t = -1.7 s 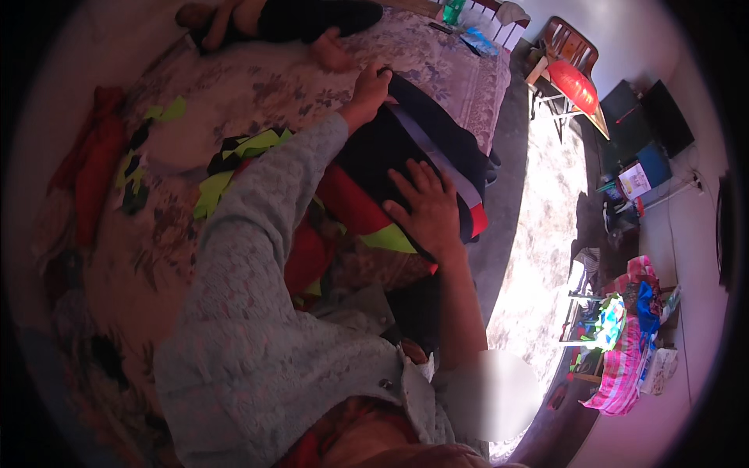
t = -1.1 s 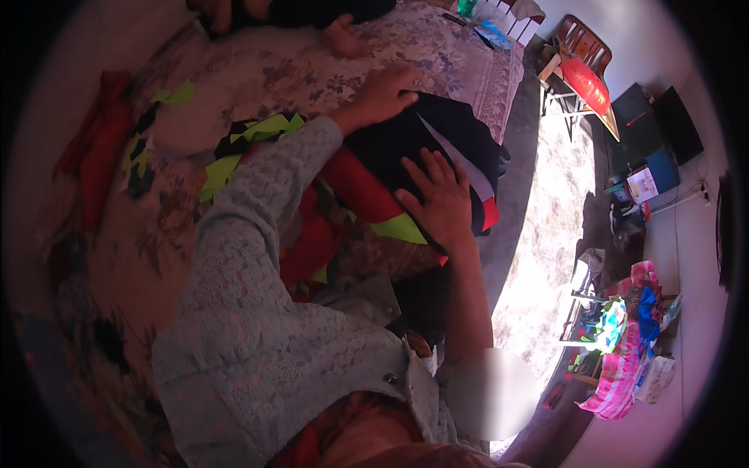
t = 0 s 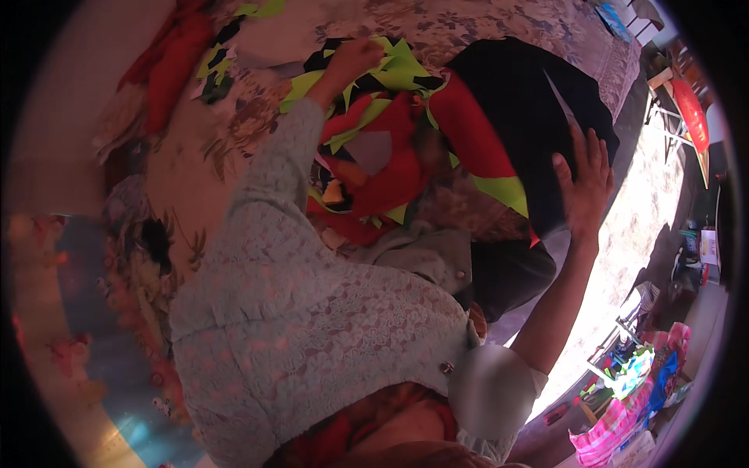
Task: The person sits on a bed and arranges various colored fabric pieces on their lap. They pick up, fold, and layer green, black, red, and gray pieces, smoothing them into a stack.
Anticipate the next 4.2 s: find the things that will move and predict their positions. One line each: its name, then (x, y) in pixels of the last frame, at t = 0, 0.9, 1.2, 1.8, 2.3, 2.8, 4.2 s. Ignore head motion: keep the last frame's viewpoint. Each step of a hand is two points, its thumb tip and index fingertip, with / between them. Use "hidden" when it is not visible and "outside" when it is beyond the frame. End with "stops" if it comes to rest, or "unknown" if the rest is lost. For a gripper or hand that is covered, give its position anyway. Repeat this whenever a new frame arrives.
long red fabric piece: (374, 117) (384, 95) (379, 79) outside (538, 99) (535, 97) (520, 112)
left hand: (386, 54)/(386, 52) (379, 71)/(376, 73) (354, 45)/(354, 45) unknown

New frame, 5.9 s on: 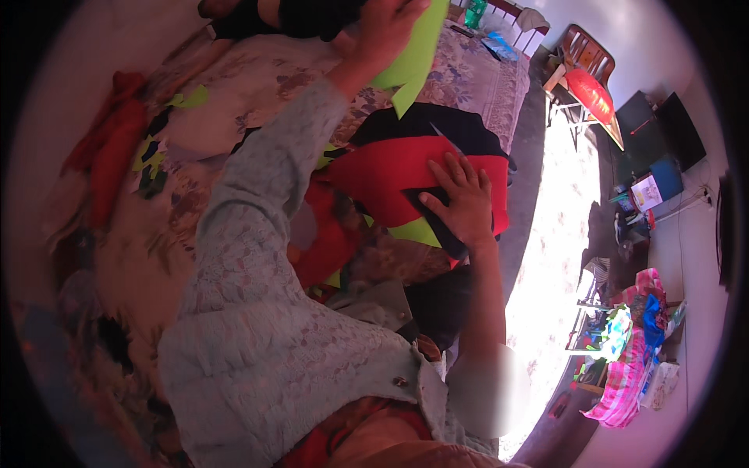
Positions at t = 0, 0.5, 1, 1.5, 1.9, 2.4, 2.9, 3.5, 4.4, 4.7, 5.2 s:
lime green fabric piece: (418, 56) (447, 120) (453, 123) (455, 95) (476, 143) (478, 141) (471, 140) (468, 142) (458, 134) stops
small red fabric scrap: hidden hidden hidden hidden hidden hidden hidden hidden (272, 207) (283, 189) (265, 184)
left hand: (421, 3)/(417, 1) (417, 78)/(412, 73) (431, 114)/(432, 102) (452, 74)/(449, 69) (450, 136)/(454, 127) (449, 144)/(454, 137) (438, 164)/(449, 156) (439, 165)/(449, 159) (273, 165)/(269, 161) (288, 195)/(277, 189) (274, 183)/(260, 168)
right hand: (424, 197)/(436, 162) (420, 197)/(433, 163) (420, 197)/(433, 164) (422, 196)/(436, 164) (422, 195)/(435, 164) (425, 194)/(438, 165) (481, 190)/(491, 174) (476, 182)/(491, 154) (437, 176)/(450, 148) (439, 177)/(453, 148) unknown

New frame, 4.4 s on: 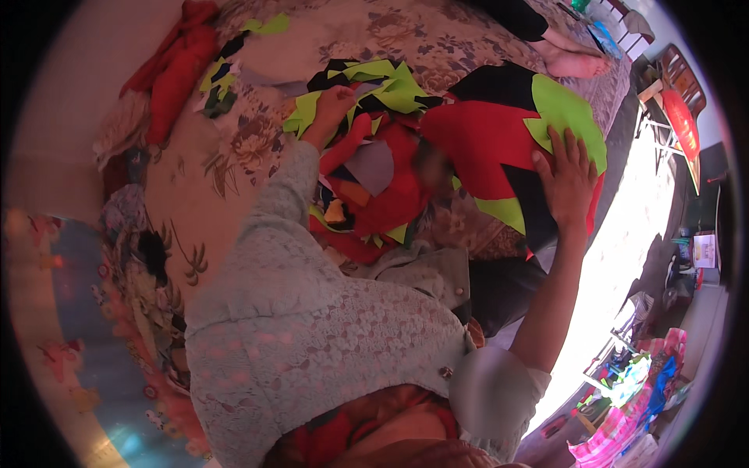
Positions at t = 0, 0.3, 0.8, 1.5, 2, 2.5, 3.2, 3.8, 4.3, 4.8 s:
small red fabric scrap: (348, 143) (364, 127) (346, 118) (351, 136) (351, 136) (351, 136) hidden hidden hidden hidden
wide red fabric piece: (390, 199) (390, 199) (390, 199) (393, 211) (391, 194) (366, 178) (356, 106) (542, 94) (527, 100) (532, 102)
left hand: (356, 100)/(353, 95) (367, 134)/(357, 126) (355, 118)/(341, 101) (413, 195)/(410, 176) (407, 194)/(405, 184) (384, 153)/(384, 156) (326, 56)/(339, 53) (520, 111)/(525, 96) (483, 123)/(482, 97) (484, 111)/(489, 101)

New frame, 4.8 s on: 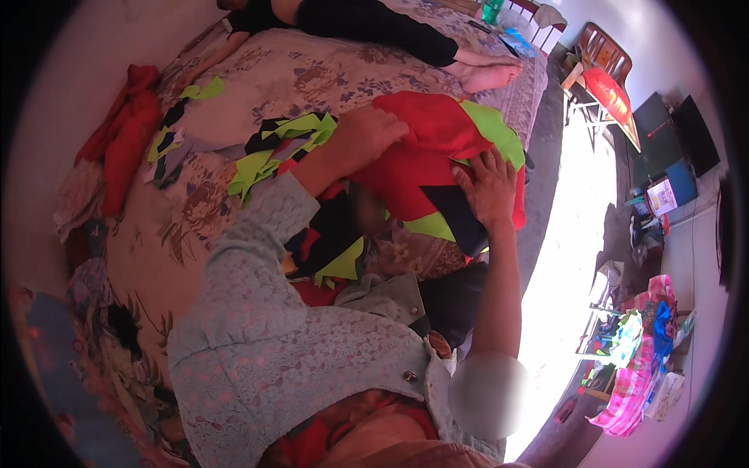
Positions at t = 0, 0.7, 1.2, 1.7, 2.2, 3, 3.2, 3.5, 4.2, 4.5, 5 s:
wide red fabric piece: (428, 124) (428, 135) (425, 140) (419, 140) (421, 134) (428, 136) (434, 136) (428, 136) (422, 141) (416, 147) (416, 147)
red and blue patchwork fabric: (299, 167) (299, 167) (299, 167) (299, 167) (299, 167) (299, 167) (299, 167) (299, 167) (299, 167) (299, 167) (304, 183)
left hand: (398, 143)/(401, 133) (409, 167)/(412, 139) (412, 137)/(400, 117) (423, 96)/(416, 93) (437, 81)/(429, 71) (426, 144)/(425, 114) (428, 141)/(417, 102) (396, 191)/(395, 151) (400, 205)/(395, 188) (381, 213)/(375, 199) (301, 174)/(295, 167)
right hand: (456, 170)/(473, 154) (458, 171)/(475, 150) (459, 171)/(476, 149) (459, 172)/(475, 149) (458, 171)/(475, 151) (463, 171)/(482, 148) (474, 163)/(494, 134) (480, 159)/(480, 146) (463, 147)/(471, 115) (432, 183)/(435, 147) (433, 180)/(436, 146)

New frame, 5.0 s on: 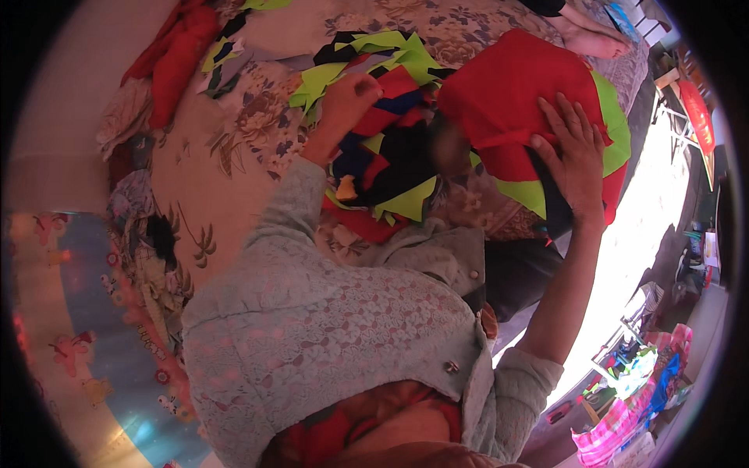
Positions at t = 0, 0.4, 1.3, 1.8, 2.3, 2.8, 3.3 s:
long black fabric piece: (404, 161) (404, 161) (398, 155) (378, 101) (624, 76) (576, 143) (573, 159)
left hand: (378, 94)/(372, 84) (396, 117)/(387, 102) (410, 140)/(409, 145) (365, 53)/(377, 55) (561, 142)/(561, 117) (541, 166)/(549, 137) (539, 170)/(549, 153)

